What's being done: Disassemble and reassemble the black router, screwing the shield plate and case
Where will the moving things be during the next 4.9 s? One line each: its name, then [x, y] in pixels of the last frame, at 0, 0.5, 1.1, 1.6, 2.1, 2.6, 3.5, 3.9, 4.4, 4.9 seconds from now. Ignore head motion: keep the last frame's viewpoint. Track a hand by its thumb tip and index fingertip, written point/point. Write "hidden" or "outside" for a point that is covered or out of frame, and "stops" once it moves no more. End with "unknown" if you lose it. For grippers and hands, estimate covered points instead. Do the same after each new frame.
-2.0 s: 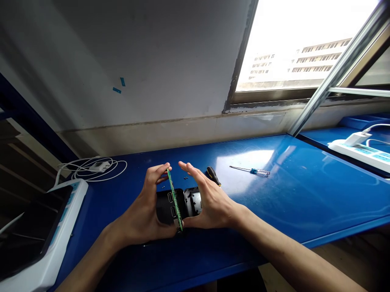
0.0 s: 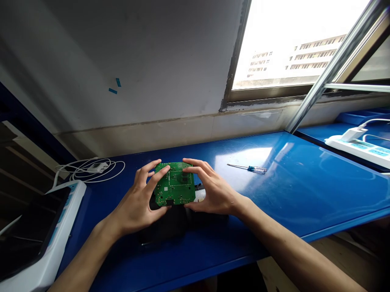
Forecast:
green circuit board: [175, 183] [175, 185] [178, 192] [157, 181] [163, 190] [169, 182] [164, 206] [165, 207] [166, 209] [166, 213]
left hand: [166, 200]/[171, 168] [166, 201]/[173, 175] [175, 198]/[176, 178] [163, 199]/[146, 158] [162, 211]/[155, 162] [161, 193]/[145, 158] [153, 240]/[139, 184] [154, 241]/[148, 184] [154, 242]/[147, 186] [155, 245]/[148, 187]
right hand: [188, 203]/[183, 173] [186, 203]/[182, 177] [180, 206]/[173, 177] [179, 205]/[179, 169] [176, 218]/[177, 174] [184, 202]/[186, 163] [185, 209]/[170, 184] [185, 213]/[169, 187] [185, 215]/[167, 188] [183, 216]/[168, 188]

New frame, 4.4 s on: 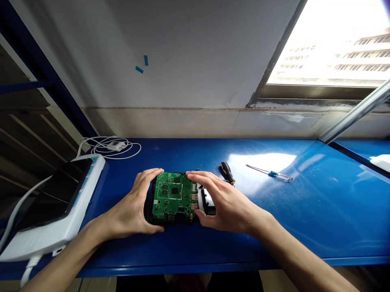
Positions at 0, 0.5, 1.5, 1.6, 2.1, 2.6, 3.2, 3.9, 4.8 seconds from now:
green circuit board: [174, 197] [174, 201] [173, 207] [172, 207] [173, 209] [173, 209] [178, 211] stops
black router cover with shield plate: [208, 200] [208, 200] [208, 200] [208, 200] [208, 200] [208, 200] [208, 200] [208, 200] [206, 175]
left hand: [164, 225]/[164, 171] [165, 228]/[164, 173] [163, 241]/[167, 179] [163, 242]/[167, 180] [164, 242]/[170, 181] [164, 243]/[172, 180] [163, 231]/[169, 189] [201, 230]/[203, 183] [188, 191]/[198, 150]
right hand: [199, 207]/[186, 177] [197, 208]/[186, 177] [194, 204]/[188, 182] [194, 204]/[187, 183] [193, 202]/[188, 185] [193, 193]/[187, 188] [216, 165]/[213, 166] [223, 158]/[218, 158] [213, 200]/[217, 146]

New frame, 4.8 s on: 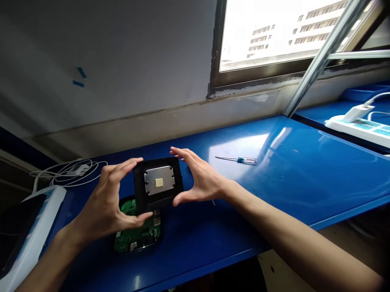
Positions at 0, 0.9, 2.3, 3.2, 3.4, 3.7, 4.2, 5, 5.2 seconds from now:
black router cover with shield plate: [158, 183] [156, 185] [154, 213] [152, 192] [147, 195] [136, 198] [147, 215] stops
left hand: [148, 202]/[138, 161] [148, 208]/[128, 170] [161, 245]/[111, 192] [139, 220]/[129, 165] [141, 221]/[133, 168] [128, 225]/[118, 172] [129, 253]/[138, 190] [131, 250]/[136, 192] [130, 250]/[136, 192]
right hand: [171, 206]/[170, 148] [171, 201]/[162, 154] [164, 224]/[151, 166] [164, 216]/[159, 153] [159, 220]/[151, 160] [150, 225]/[139, 162] [156, 247]/[142, 180] [152, 243]/[143, 180] [151, 243]/[143, 180]

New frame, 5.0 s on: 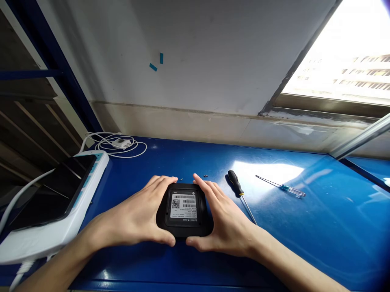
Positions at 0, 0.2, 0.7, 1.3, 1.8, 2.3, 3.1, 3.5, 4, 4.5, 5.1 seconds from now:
black and yellow screwdriver: [239, 192] [239, 192] [239, 192] [239, 192] [239, 192] [239, 192] [240, 186] [255, 163] [244, 164] [245, 166] [250, 168]
small screw: [205, 176] [205, 176] [205, 176] [205, 176] [205, 176] [205, 176] [205, 176] [205, 176] [205, 176] [203, 178] [201, 186]
left hand: [173, 241]/[179, 184] [171, 241]/[178, 184] [167, 238]/[182, 187] [169, 244]/[177, 184] [165, 245]/[179, 185] [165, 242]/[180, 186] [170, 241]/[182, 192] [172, 236]/[188, 199] [177, 239]/[193, 201] [177, 239]/[193, 201] [180, 236]/[194, 199]
right hand: [190, 242]/[193, 175] [190, 242]/[193, 176] [186, 244]/[191, 178] [184, 252]/[190, 178] [182, 252]/[188, 181] [182, 255]/[187, 181] [224, 171]/[233, 158] [247, 154]/[257, 139] [238, 161]/[245, 149] [240, 161]/[247, 150] [251, 155]/[251, 149]

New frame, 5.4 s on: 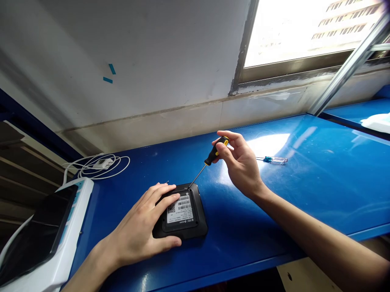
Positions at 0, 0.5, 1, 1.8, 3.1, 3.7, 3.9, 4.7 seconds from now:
small screw: [190, 187] [192, 188] [191, 189] [192, 189] [189, 190] [192, 189] [192, 189] [194, 197]
left hand: [175, 236]/[180, 198] [175, 236]/[180, 198] [176, 236]/[180, 198] [175, 236]/[181, 198] [177, 225]/[190, 203] [177, 224]/[188, 207] [189, 237]/[189, 193] [190, 242]/[189, 189]
right hand: [217, 143]/[217, 135] [217, 145]/[216, 136] [211, 145]/[213, 139] [211, 145]/[213, 141] [211, 145]/[213, 142] [211, 145]/[213, 141] [211, 145]/[213, 141] [209, 148]/[210, 141]

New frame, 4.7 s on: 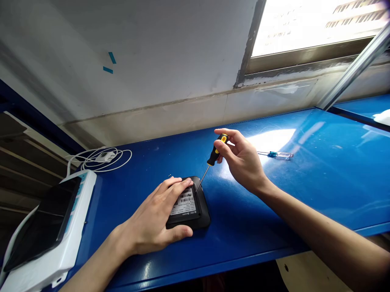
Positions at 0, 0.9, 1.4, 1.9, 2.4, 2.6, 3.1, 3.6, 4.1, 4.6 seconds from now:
black and yellow screwdriver: [213, 157] [212, 166] [209, 169] [210, 170] [203, 155] [198, 159] [194, 166] [194, 158] [190, 159] [190, 172]
small screw: [197, 191] [202, 211] [201, 212] hidden hidden hidden hidden hidden hidden hidden
small screw: [169, 175] [169, 175] [169, 175] [169, 175] [169, 175] [169, 175] [169, 175] [169, 175] [165, 170] [167, 203]
left hand: [193, 233]/[191, 183] [194, 234]/[193, 185] [194, 236]/[195, 197] [197, 245]/[199, 215] [173, 206]/[180, 193] [149, 175]/[161, 174] [143, 170]/[155, 170] [151, 176]/[160, 177] [150, 176]/[158, 173] [144, 172]/[153, 171]
right hand: [214, 140]/[215, 134] [209, 145]/[207, 141] [204, 149]/[203, 145] [205, 151]/[204, 144] [206, 148]/[212, 142] [199, 155]/[207, 148] [200, 154]/[200, 148] [200, 152]/[205, 147] [194, 155]/[200, 150] [195, 158]/[193, 152]

